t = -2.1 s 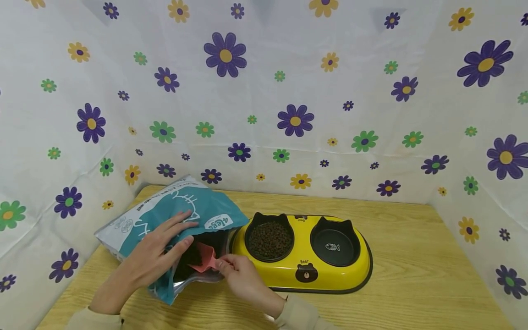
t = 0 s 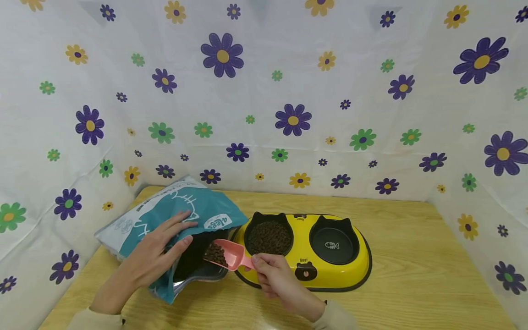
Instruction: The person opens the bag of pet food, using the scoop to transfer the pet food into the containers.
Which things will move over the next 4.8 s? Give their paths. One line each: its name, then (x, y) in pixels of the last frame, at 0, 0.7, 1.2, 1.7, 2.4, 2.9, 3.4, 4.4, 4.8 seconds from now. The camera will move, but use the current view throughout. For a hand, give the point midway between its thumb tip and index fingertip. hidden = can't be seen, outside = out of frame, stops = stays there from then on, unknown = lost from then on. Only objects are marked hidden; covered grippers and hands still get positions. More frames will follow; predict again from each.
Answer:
pink plastic scoop: (230, 256) (258, 240) (274, 230) (285, 229) (283, 232) (281, 231) (296, 223) (227, 259) (217, 259)
right hand: (241, 256) (267, 244) (282, 238) (289, 234) (284, 241) (283, 240) (289, 235) (234, 267) (222, 263)

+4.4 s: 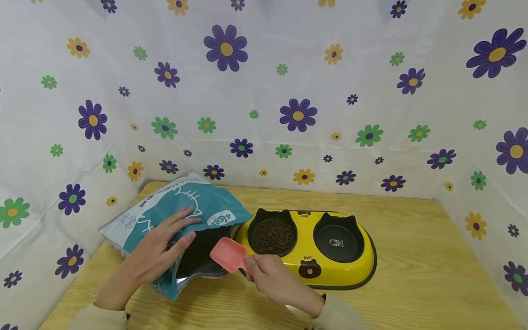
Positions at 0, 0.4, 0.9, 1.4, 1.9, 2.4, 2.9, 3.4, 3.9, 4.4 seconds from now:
pink plastic scoop: (231, 256) (221, 256) (218, 248) (211, 252) (210, 250) (212, 246) (212, 247) (225, 252) (247, 249) (279, 234)
right hand: (238, 264) (225, 260) (220, 255) (213, 253) (214, 251) (220, 249) (222, 250) (238, 257) (258, 255) (284, 243)

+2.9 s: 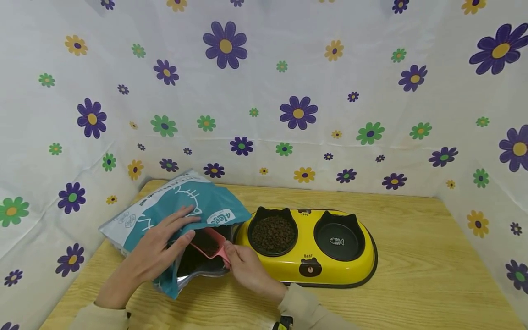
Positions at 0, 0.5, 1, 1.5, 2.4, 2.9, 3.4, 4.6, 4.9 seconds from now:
pink plastic scoop: (212, 246) (225, 250) (247, 248) (280, 233) (292, 229) (284, 227) (288, 223) (222, 251) (217, 244)
right hand: (222, 249) (239, 256) (258, 254) (285, 241) (288, 239) (280, 239) (288, 235) (228, 260) (220, 254)

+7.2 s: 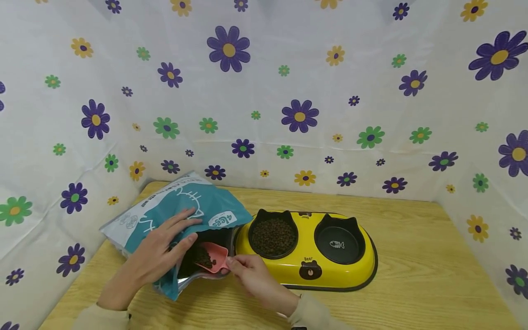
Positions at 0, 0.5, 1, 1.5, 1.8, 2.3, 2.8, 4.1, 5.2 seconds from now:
pink plastic scoop: (214, 258) (221, 256) (266, 242) (330, 235) (344, 236) (353, 240) (353, 241) (321, 246) (260, 253)
right hand: (218, 258) (229, 257) (272, 246) (327, 239) (341, 241) (348, 243) (344, 251) (320, 254) (267, 260)

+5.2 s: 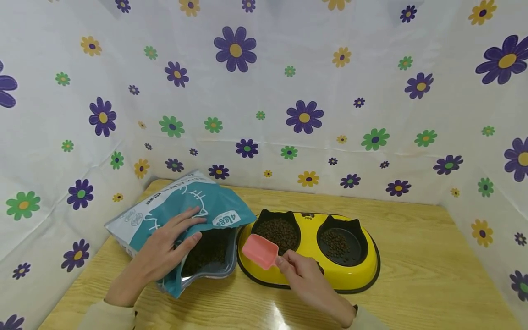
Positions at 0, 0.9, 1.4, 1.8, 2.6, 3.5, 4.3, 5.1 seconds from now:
pink plastic scoop: (263, 253) (226, 242) (220, 237) (217, 246) (216, 250) (248, 247) (331, 236) (352, 243)
right hand: (270, 260) (232, 253) (220, 244) (217, 254) (219, 250) (256, 251) (330, 243) (349, 247)

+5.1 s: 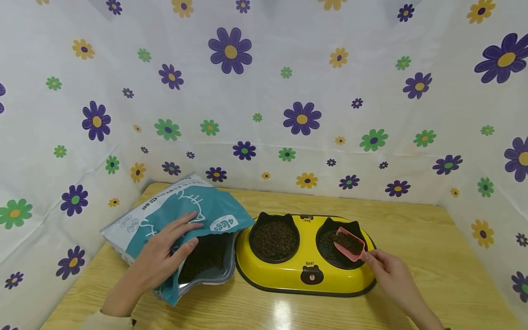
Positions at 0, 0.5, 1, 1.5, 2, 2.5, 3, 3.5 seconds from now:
pink plastic scoop: (352, 246) (355, 242) (354, 239) (333, 250) (285, 258) (242, 266) (222, 252) (216, 244)
right hand: (349, 249) (349, 252) (349, 253) (330, 258) (288, 268) (247, 274) (227, 263) (221, 252)

